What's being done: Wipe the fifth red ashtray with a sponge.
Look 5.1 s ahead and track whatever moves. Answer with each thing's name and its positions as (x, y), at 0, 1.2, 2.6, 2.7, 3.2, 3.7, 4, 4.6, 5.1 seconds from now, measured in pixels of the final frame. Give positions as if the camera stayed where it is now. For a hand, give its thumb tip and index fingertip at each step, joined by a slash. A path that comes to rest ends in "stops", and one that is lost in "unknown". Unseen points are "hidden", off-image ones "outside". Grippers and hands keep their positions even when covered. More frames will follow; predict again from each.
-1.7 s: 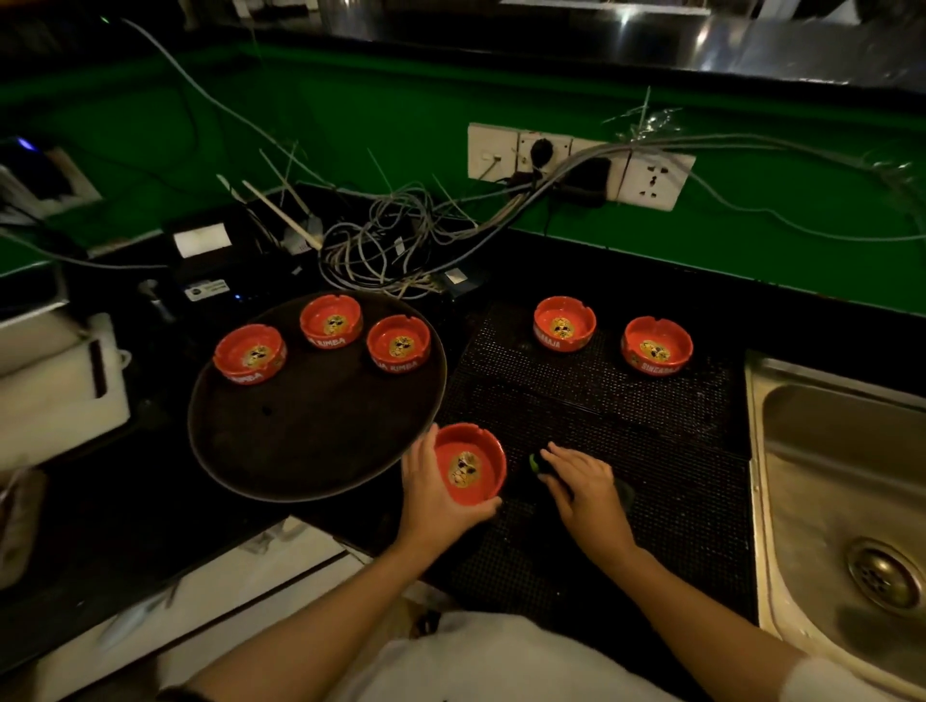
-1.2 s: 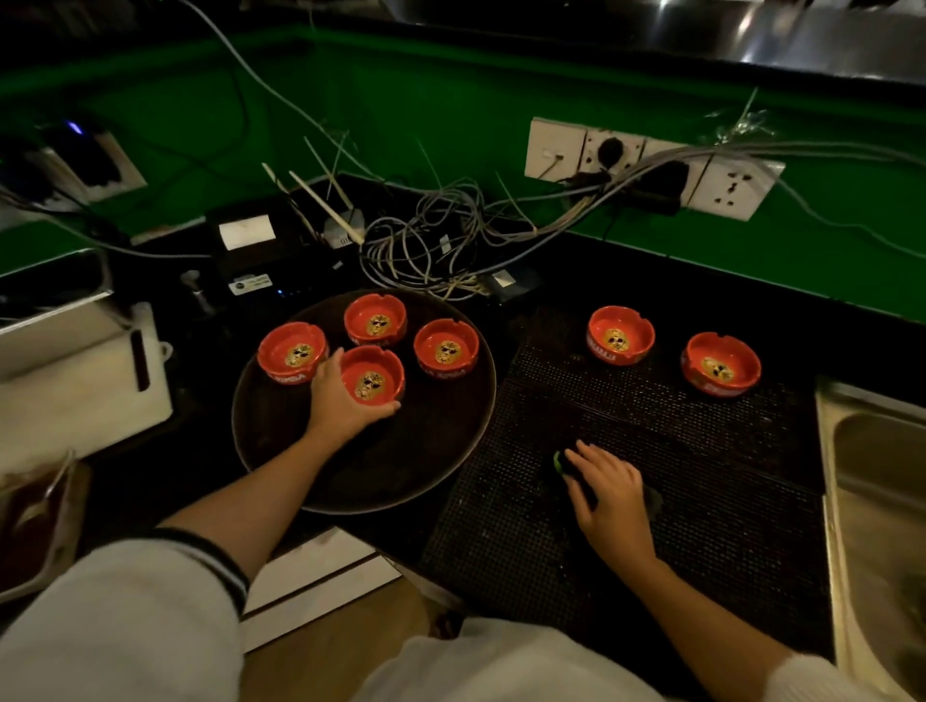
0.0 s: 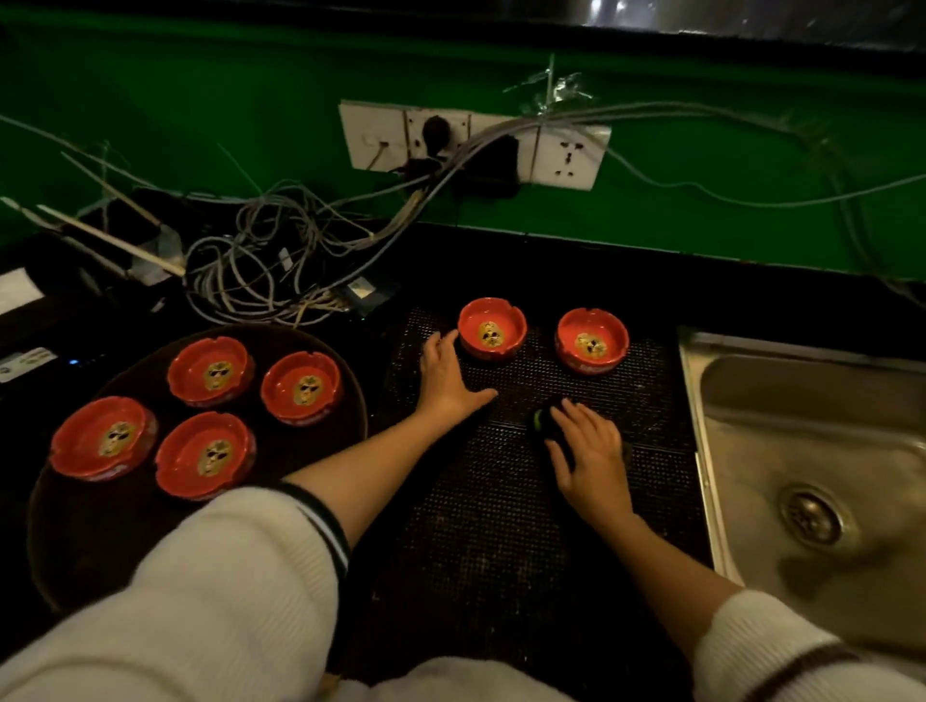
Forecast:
red ashtray: (492, 330) (483, 524) (478, 561) (485, 571) (492, 567) (493, 576) (492, 562) (493, 571) (494, 559)
dark green sponge: (547, 421) (525, 472) (468, 562) (472, 577) (473, 573) (478, 583) (475, 576) (476, 579) (476, 559)
left hand: (495, 388)/(451, 329) (492, 581)/(468, 468) (503, 624)/(469, 508) (492, 633)/(485, 508) (514, 625)/(477, 508) (535, 645)/(456, 510) (514, 613)/(469, 518) (523, 621)/(464, 532) (527, 609)/(457, 507)
right hand: (551, 442)/(555, 413) (530, 485)/(530, 453) (482, 592)/(455, 570) (488, 594)/(465, 588) (486, 595)/(463, 588) (487, 604)/(475, 594) (476, 591)/(456, 558) (478, 589)/(468, 562) (478, 570)/(470, 544)

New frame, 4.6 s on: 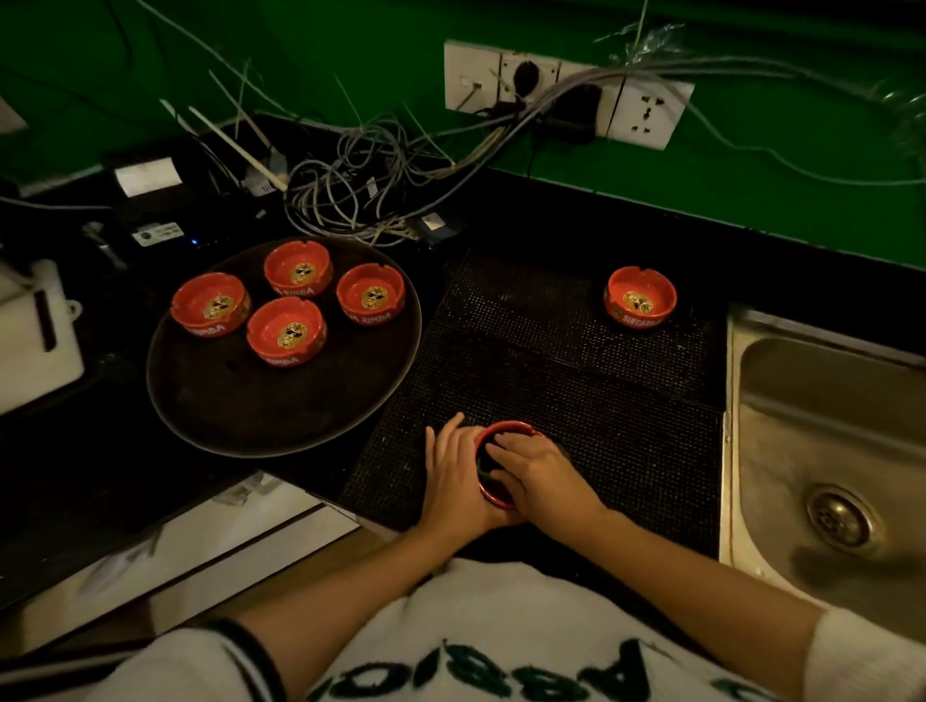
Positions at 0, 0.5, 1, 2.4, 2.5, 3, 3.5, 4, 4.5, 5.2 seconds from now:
red ashtray: (509, 463) (512, 452) (506, 453) (516, 449) (513, 449) (519, 459) (508, 450) (507, 443) (510, 436) (530, 435)
dark green sponge: (493, 466) (496, 454) (493, 459) (497, 452) (494, 454) (503, 465) (505, 462) (494, 460) (496, 440) (619, 416)
left hand: (530, 507)/(489, 431) (535, 496)/(487, 409) (520, 507)/(500, 399) (526, 485)/(488, 415) (527, 491)/(492, 416) (540, 510)/(502, 419) (504, 500)/(519, 408) (532, 491)/(489, 411) (505, 489)/(523, 397) (537, 482)/(550, 394)
right hand: (494, 473)/(489, 453) (496, 460)/(493, 442) (493, 464)/(485, 445) (492, 466)/(488, 448) (498, 469)/(489, 449) (496, 479)/(492, 461) (517, 471)/(499, 463) (508, 484)/(496, 475) (499, 471)/(503, 459) (616, 441)/(618, 409)

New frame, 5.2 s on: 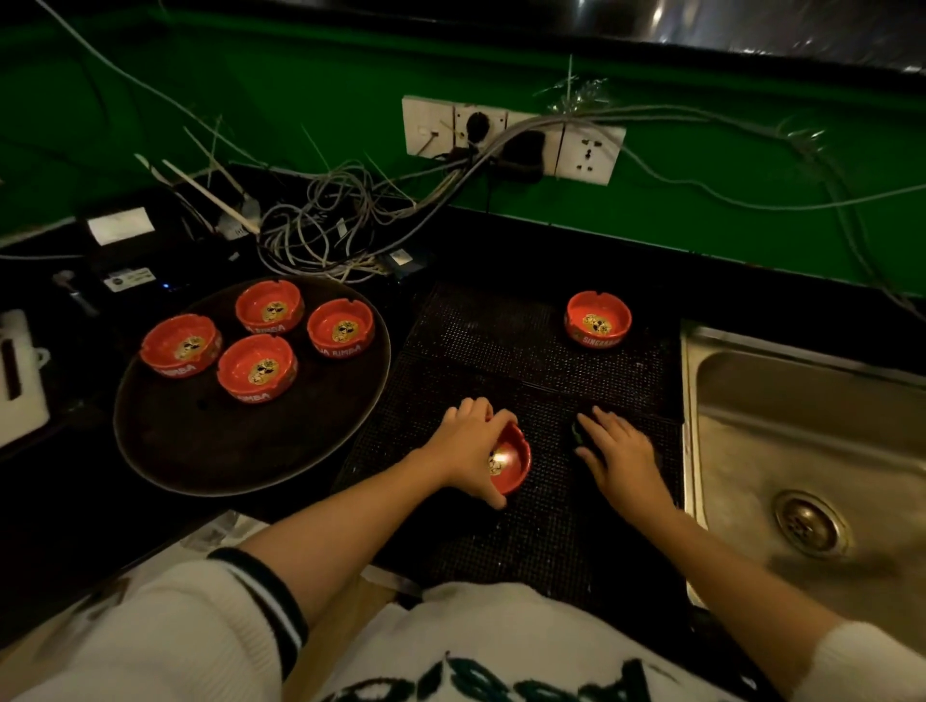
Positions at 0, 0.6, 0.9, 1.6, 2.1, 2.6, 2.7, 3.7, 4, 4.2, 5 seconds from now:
dark green sponge: (584, 433) (574, 423) (478, 443) (501, 452) (501, 440) (492, 433) (473, 439) (470, 441) (501, 443) (476, 441) (588, 456)
left hand: (507, 502)/(516, 415) (514, 499)/(484, 398) (504, 503)/(471, 411) (502, 498)/(467, 415) (503, 499)/(467, 413) (503, 498)/(467, 411) (502, 496)/(461, 409) (502, 494)/(464, 413) (504, 498)/(467, 413) (502, 494)/(465, 413) (522, 479)/(464, 402)
right hand: (583, 458)/(583, 426) (570, 436)/(568, 413) (477, 456)/(470, 435) (504, 475)/(494, 464) (506, 457)/(497, 445) (493, 444)/(487, 432) (467, 448)/(464, 435) (472, 467)/(462, 441) (509, 462)/(496, 446) (472, 470)/(468, 438) (583, 471)/(585, 449)

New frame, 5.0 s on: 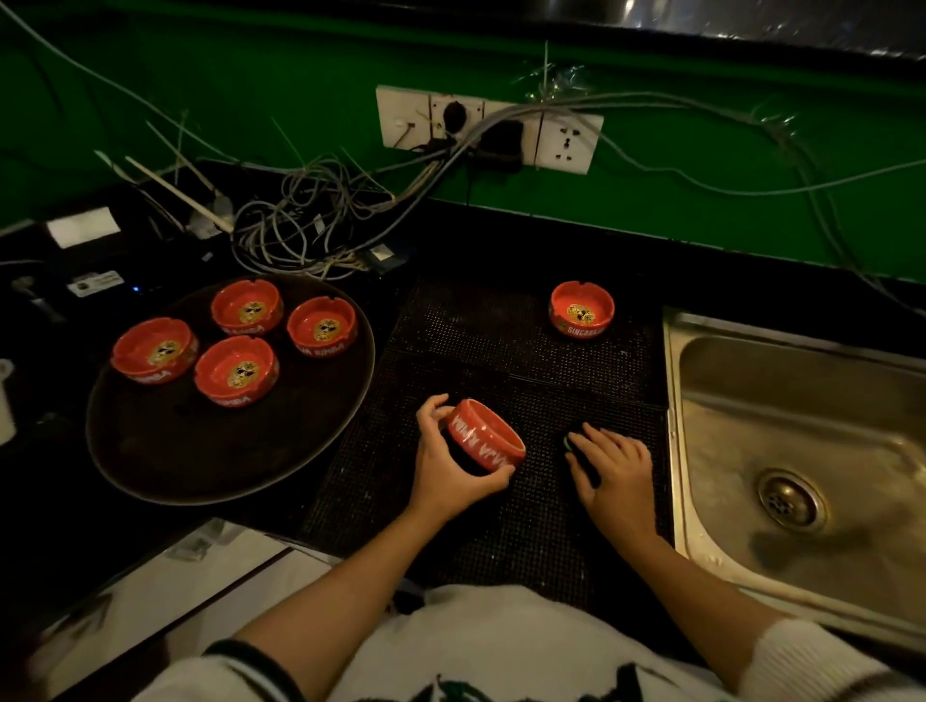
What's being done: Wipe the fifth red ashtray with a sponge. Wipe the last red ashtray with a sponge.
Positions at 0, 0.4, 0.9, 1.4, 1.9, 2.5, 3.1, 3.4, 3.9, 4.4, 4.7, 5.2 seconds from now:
red ashtray: (485, 436) (500, 438) (497, 439) (460, 454) (335, 392) (317, 390) stops
red ashtray: (580, 310) (580, 310) (580, 310) (580, 310) (580, 310) (580, 310) (580, 310) (580, 310) (570, 327) (500, 413) (482, 440) (469, 436)
dark green sponge: (576, 446) (577, 446) (578, 447) (574, 441) (492, 445) (495, 441) (585, 383) (585, 381) (588, 382) (587, 383) (489, 425) (462, 435)
left hand: (511, 472)/(451, 397) (513, 484)/(509, 386) (517, 481)/(484, 395) (493, 493)/(433, 407) (361, 425)/(301, 360) (354, 411)/(280, 358) (531, 383)/(509, 336) (594, 347)/(558, 286) (592, 357)/(548, 294) (514, 457)/(484, 359) (496, 497)/(459, 380) (487, 479)/(456, 404)
right hand: (572, 460)/(573, 439) (573, 460)/(572, 439) (574, 460)/(573, 439) (569, 461)/(570, 434) (488, 462)/(484, 439) (492, 460)/(488, 434) (568, 412)/(584, 381) (584, 411)/(581, 385) (587, 412)/(584, 388) (588, 405)/(582, 385) (507, 444)/(488, 429) (470, 443)/(453, 433)

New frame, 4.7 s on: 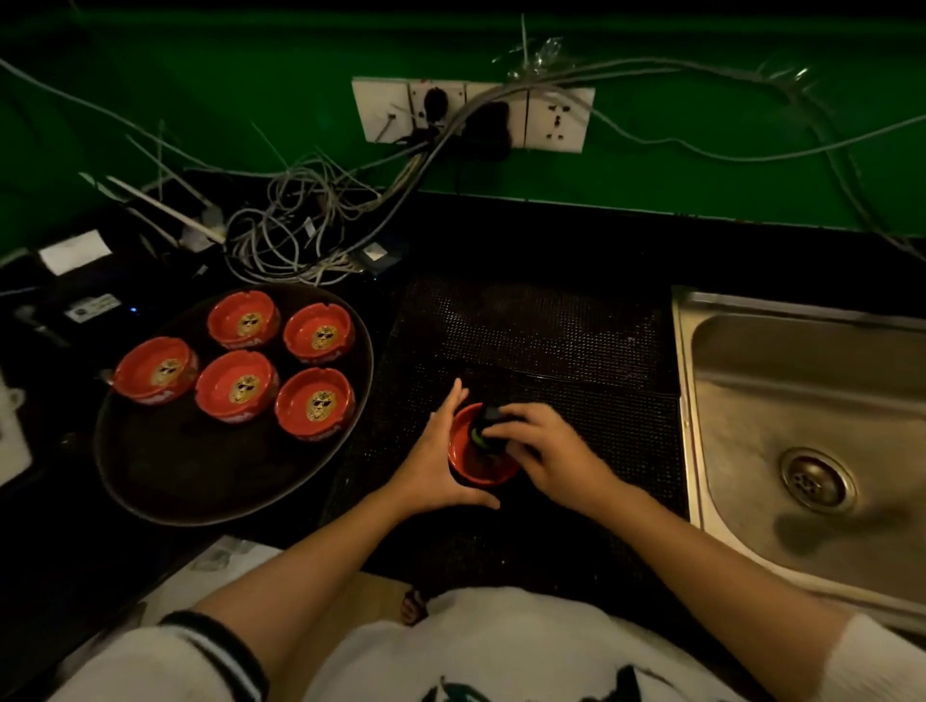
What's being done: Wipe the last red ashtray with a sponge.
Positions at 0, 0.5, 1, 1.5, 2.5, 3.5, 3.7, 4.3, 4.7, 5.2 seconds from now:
dark green sponge: (489, 430) (464, 440) (458, 440) (467, 450) (470, 455) (467, 457) (465, 454) (470, 456) (468, 457) (464, 462)
left hand: (501, 503)/(457, 383) (491, 484)/(457, 407) (481, 456)/(447, 413) (503, 492)/(454, 412) (489, 503)/(475, 397) (500, 501)/(470, 416) (492, 500)/(467, 397) (492, 503)/(476, 405) (498, 498)/(470, 411) (499, 489)/(458, 427)
right hand: (509, 447)/(489, 433) (473, 447)/(455, 437) (452, 448)/(457, 440) (469, 473)/(460, 448) (479, 468)/(464, 455) (474, 469)/(468, 465) (470, 460)/(462, 447) (475, 470)/(465, 458) (474, 477)/(466, 472) (468, 477)/(462, 472)

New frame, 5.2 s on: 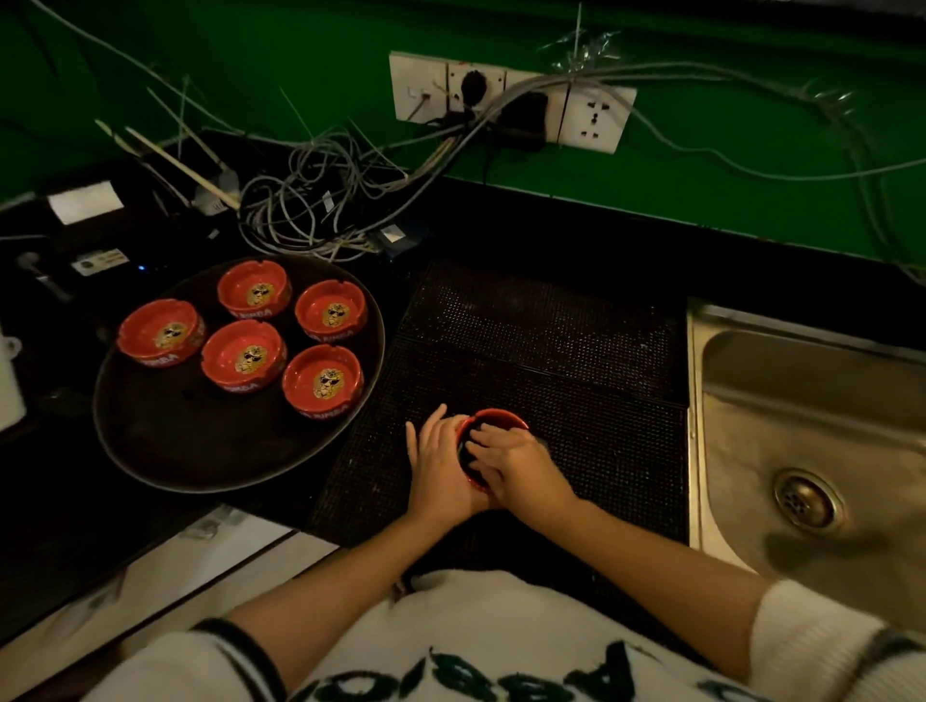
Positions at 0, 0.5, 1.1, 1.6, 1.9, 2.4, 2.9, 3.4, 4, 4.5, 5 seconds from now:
red ashtray: (492, 449) (491, 447) (479, 455) (485, 456) (495, 455) (534, 425) (486, 462) (484, 460) (493, 451) stops
dark green sponge: (473, 453) (470, 450) (463, 456) (496, 452) (573, 438) (580, 429) (489, 431) (483, 440) (465, 468) (458, 460) (463, 452)
left hand: (506, 483)/(468, 418) (497, 470)/(465, 416) (499, 487)/(456, 424) (484, 510)/(491, 411) (509, 509)/(508, 398) (561, 469)/(517, 385) (508, 510)/(472, 410) (503, 503)/(466, 413) (497, 494)/(465, 414) (490, 487)/(461, 412) (498, 499)/(463, 412)
right hand: (476, 468)/(469, 463) (474, 456)/(463, 448) (461, 467)/(453, 461) (509, 464)/(505, 472) (577, 449)/(570, 434) (580, 460)/(582, 431) (494, 449)/(488, 410) (492, 463)/(483, 436) (480, 501)/(467, 470) (470, 495)/(460, 461) (472, 486)/(465, 454)

